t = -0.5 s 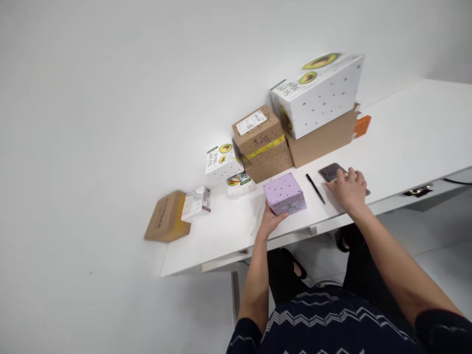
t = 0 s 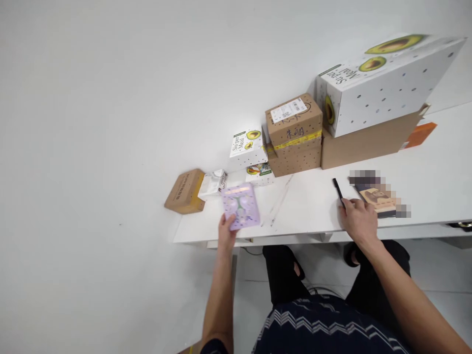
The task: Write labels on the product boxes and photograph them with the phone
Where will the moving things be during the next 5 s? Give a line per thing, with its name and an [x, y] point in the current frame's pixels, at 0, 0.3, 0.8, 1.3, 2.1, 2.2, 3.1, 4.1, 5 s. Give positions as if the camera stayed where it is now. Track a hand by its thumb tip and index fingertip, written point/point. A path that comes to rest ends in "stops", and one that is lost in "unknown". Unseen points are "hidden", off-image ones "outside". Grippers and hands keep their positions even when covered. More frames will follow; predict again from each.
small purple patterned box: [240, 206] [204, 183] stops
small white Super Meal avocado box: [248, 148] [248, 148] [248, 148] [264, 166] [295, 201] [299, 202] [304, 201] [308, 213] [307, 216]
left hand: [236, 214]/[233, 210] [194, 188]/[193, 188] [204, 183]/[207, 185] unknown
right hand: [341, 206]/[343, 201] [341, 206]/[339, 201] [340, 206]/[339, 198] [341, 205]/[338, 196] [333, 205]/[330, 195] [327, 208]/[324, 195] [333, 205]/[332, 186] [335, 227]/[340, 212] [334, 231]/[331, 219]

